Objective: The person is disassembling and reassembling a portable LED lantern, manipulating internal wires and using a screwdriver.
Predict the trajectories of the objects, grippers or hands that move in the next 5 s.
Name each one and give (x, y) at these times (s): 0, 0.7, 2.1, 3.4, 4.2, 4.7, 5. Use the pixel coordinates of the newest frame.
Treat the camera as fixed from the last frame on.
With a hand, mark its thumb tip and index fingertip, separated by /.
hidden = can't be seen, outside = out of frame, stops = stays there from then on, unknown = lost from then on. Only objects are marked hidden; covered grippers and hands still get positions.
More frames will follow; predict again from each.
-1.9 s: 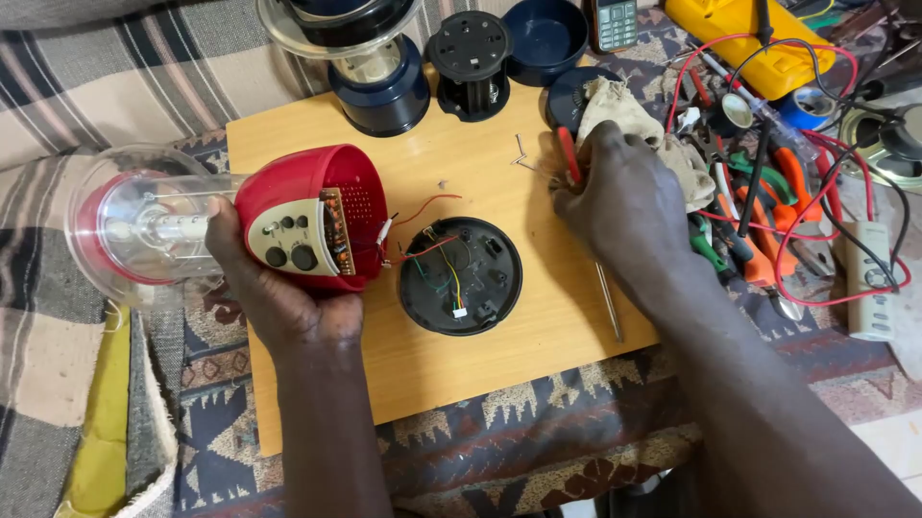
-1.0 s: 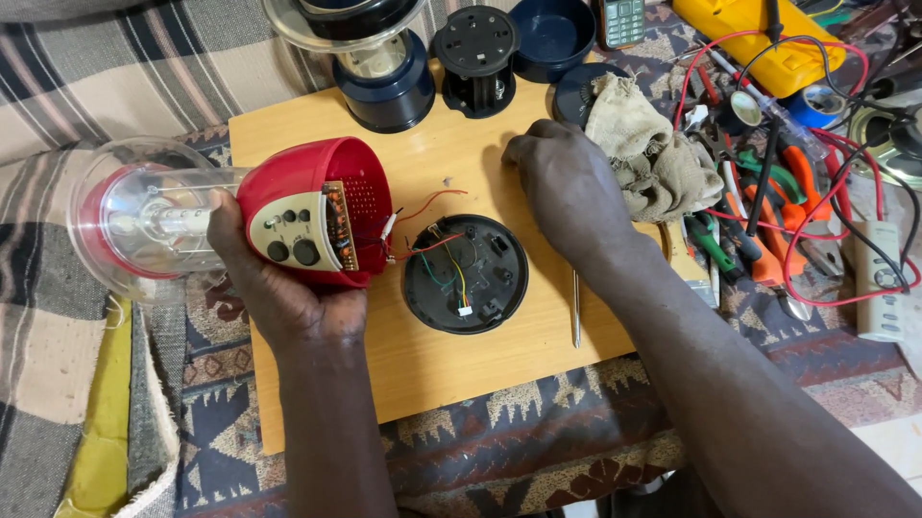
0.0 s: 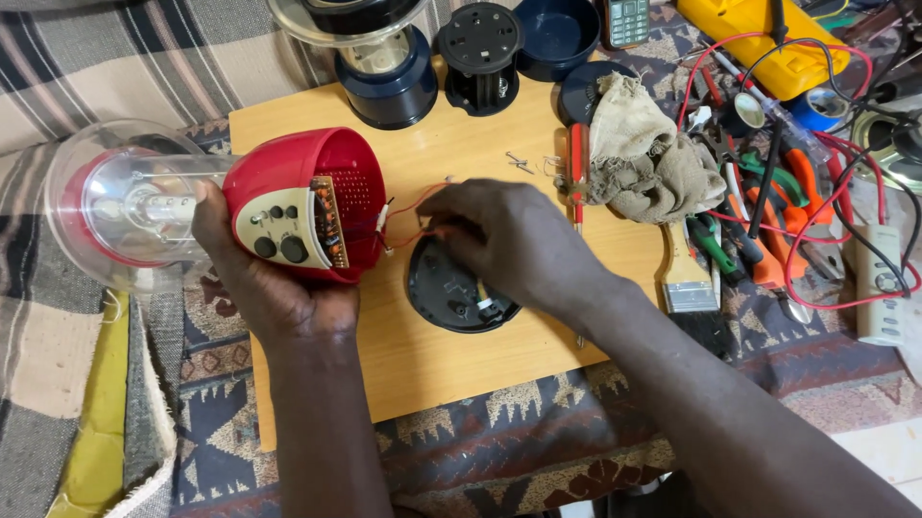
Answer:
red LED lantern with clear globe: (228, 206) (227, 206) (273, 185) (254, 181) (287, 175) (277, 172) (268, 173)
left hand: (207, 201)/(258, 157) (204, 196)/(263, 155) (265, 177)/(326, 154) (256, 164)/(315, 148) (301, 163)/(356, 159) (296, 162)/(339, 157) (283, 162)/(329, 153)
right hand: (436, 235)/(423, 209) (456, 165)/(466, 178) (394, 252)/(379, 218) (433, 228)/(438, 222) (428, 203)/(401, 203) (454, 182)/(450, 164) (480, 218)/(502, 211)

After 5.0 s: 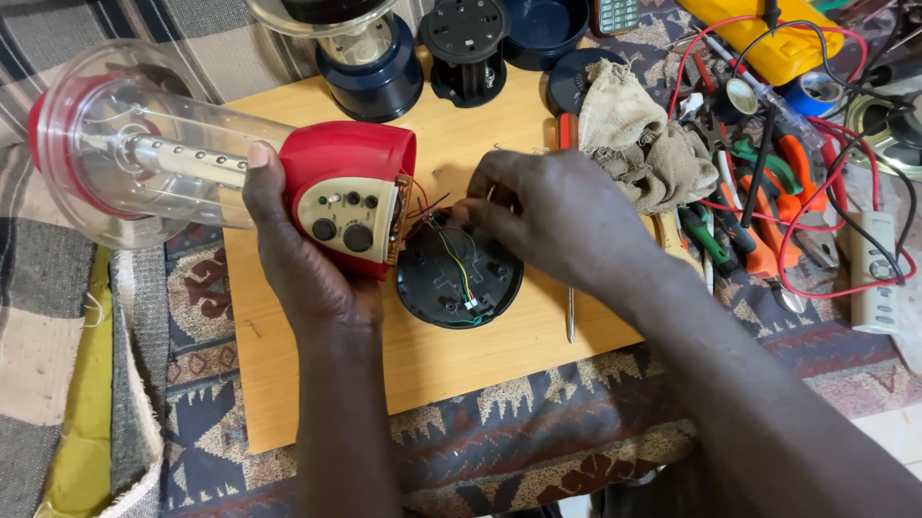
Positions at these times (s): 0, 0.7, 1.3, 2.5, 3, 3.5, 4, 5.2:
red LED lantern with clear globe: (242, 171) (229, 173) (219, 179) (230, 175) (230, 174) (218, 160) (216, 141) (190, 153)
round black lantern base plate with wires: (460, 268) (460, 268) (431, 260) (424, 264) (424, 277) (420, 271) (419, 259) (439, 249)
left hand: (256, 160)/(307, 149) (244, 161)/(301, 146) (232, 168)/(287, 151) (250, 157)/(304, 160) (249, 154)/(314, 166) (239, 150)/(325, 161) (324, 163)/(258, 153) (229, 162)/(249, 115)
right hand: (467, 213)/(489, 206) (457, 247)/(434, 240) (432, 227)/(419, 205) (424, 214)/(412, 196) (392, 226)/(402, 217) (407, 219)/(394, 195) (416, 198)/(404, 183) (471, 224)/(472, 184)

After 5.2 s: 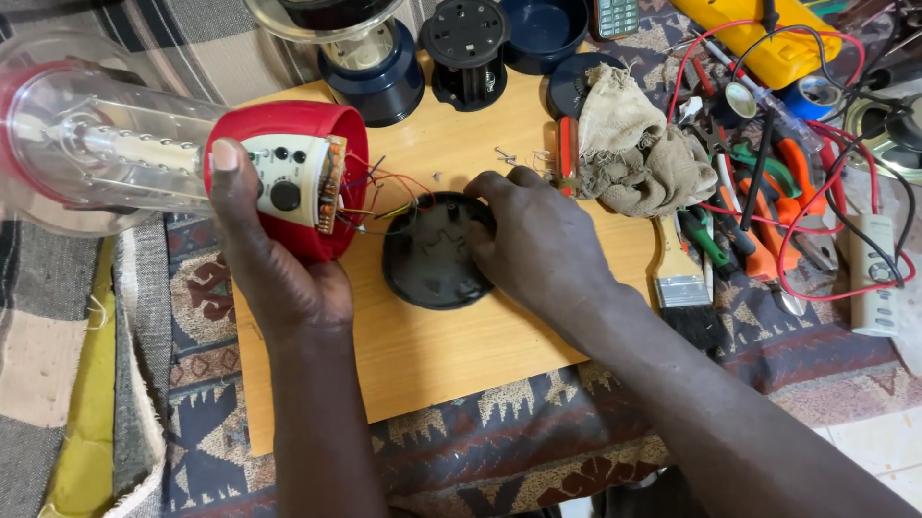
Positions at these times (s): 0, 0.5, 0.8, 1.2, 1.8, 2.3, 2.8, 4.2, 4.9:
red LED lantern with clear globe: (194, 155) (194, 164) (213, 165) (222, 160) (228, 157) (249, 151) (250, 151) (190, 171) (186, 173)
round black lantern base plate with wires: (441, 250) (448, 251) (446, 242) (451, 282) (456, 273) (458, 276) (458, 274) (480, 252) (486, 251)
left hand: (234, 164)/(252, 118) (208, 169)/(233, 126) (208, 173)/(241, 124) (213, 170)/(233, 115) (227, 165)/(256, 116) (246, 157)/(291, 114) (255, 156)/(292, 118) (186, 176)/(211, 128) (176, 178)/(202, 129)
right hand: (472, 225)/(473, 186) (468, 196)/(480, 163) (398, 267)/(370, 185) (418, 204)/(402, 198) (418, 178)/(414, 169) (404, 225)/(409, 207) (426, 182)/(422, 207) (504, 143)/(505, 157) (522, 100)/(492, 130)

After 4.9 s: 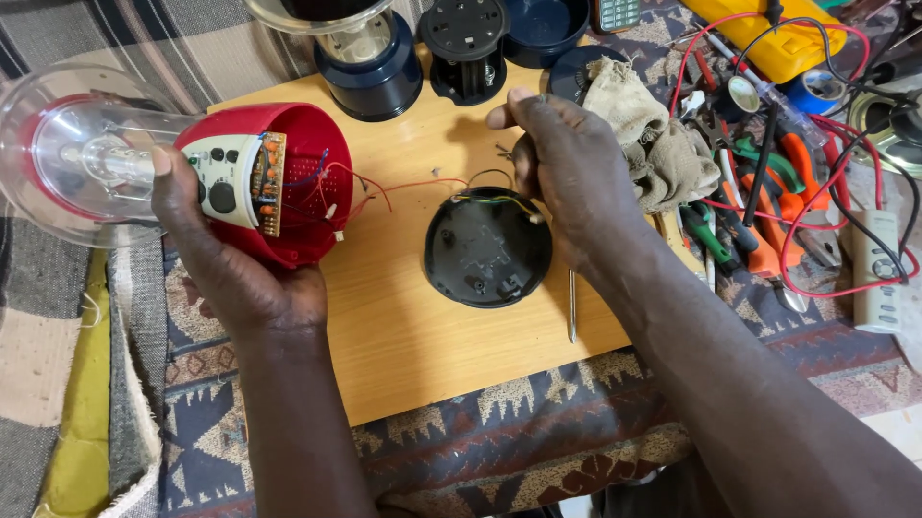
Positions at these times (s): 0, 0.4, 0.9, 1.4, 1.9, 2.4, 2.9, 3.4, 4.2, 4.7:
red LED lantern with clear globe: (180, 168) (186, 167) (191, 165) (168, 171) (174, 170) (167, 169) (170, 169) (188, 161) (236, 125) (247, 136)
round black lantern base plate with wires: (487, 248) (474, 264) (474, 264) (489, 248) (488, 243) (491, 246) (489, 246) (483, 248) (464, 257) (464, 257)
left hand: (169, 173)/(197, 123) (178, 172)/(211, 122) (188, 167)/(218, 120) (159, 174)/(189, 124) (171, 174)/(188, 126) (159, 171)/(194, 121) (162, 171)/(200, 121) (187, 166)/(224, 116) (206, 157)/(259, 93) (224, 147)/(279, 91)
right hand: (523, 94)/(493, 124) (422, 204)/(409, 166) (415, 187)/(416, 192) (452, 177)/(443, 162) (500, 169)/(480, 150) (488, 197)/(489, 197) (504, 178)/(488, 192) (477, 223)/(473, 209) (423, 208)/(416, 197) (419, 169)/(426, 162)

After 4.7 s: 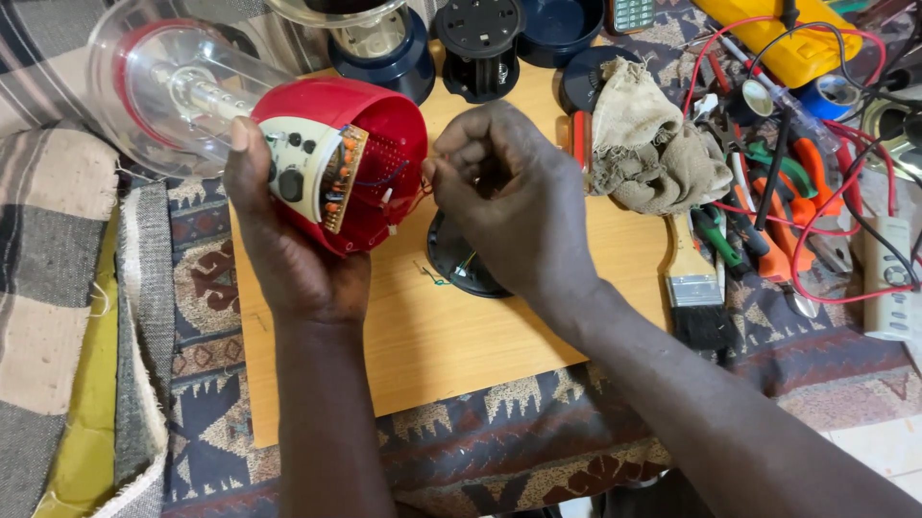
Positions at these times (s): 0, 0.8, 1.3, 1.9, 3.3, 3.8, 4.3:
red LED lantern with clear globe: (262, 127) (296, 117) (275, 126) (276, 136) (269, 138) (273, 139) (262, 140)
round black lantern base plate with wires: (470, 256) (470, 256) (470, 256) (470, 256) (466, 247) (453, 240) (454, 224)
left hand: (241, 137)/(293, 83) (327, 130)/(369, 113) (316, 134)/(340, 115) (306, 133)/(346, 114) (295, 134)/(323, 107) (325, 140)/(301, 139) (311, 142)/(284, 141)
right hand: (432, 164)/(440, 157) (399, 210)/(382, 179) (453, 167)/(437, 146) (419, 214)/(404, 189) (468, 240)/(460, 236) (443, 205)/(459, 187) (494, 199)/(519, 182)

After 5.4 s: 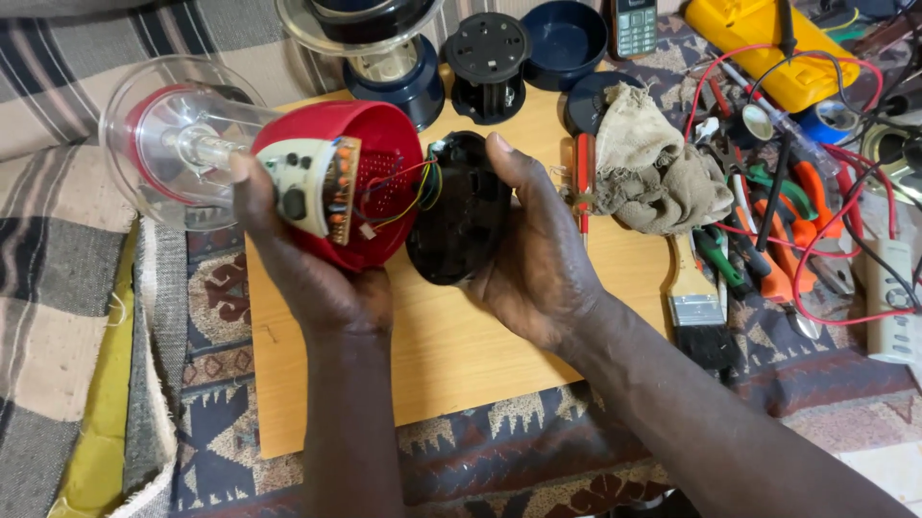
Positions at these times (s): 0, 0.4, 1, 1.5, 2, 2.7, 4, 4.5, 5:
red LED lantern with clear globe: (264, 163) (252, 164) (236, 158) (265, 150) (269, 158) (249, 171) stops
round black lantern base plate with wires: (460, 209) (463, 194) (475, 192) (462, 191) (431, 193) (425, 192) (446, 195) (450, 193) (434, 194)
left hand: (246, 176)/(299, 116) (235, 178)/(273, 121) (301, 161)/(255, 163) (330, 157)/(275, 151) (298, 159)/(329, 139) (275, 161)/(321, 136) (249, 167)/(298, 122) (258, 166)/(304, 125) (258, 164)/(300, 123)
right hand: (495, 145)/(441, 154) (505, 139)/(449, 132) (470, 155)/(458, 132) (463, 150)/(449, 123) (421, 211)/(432, 120) (394, 280)/(439, 116) (488, 119)/(388, 194) (490, 121)/(398, 203) (412, 224)/(434, 140)

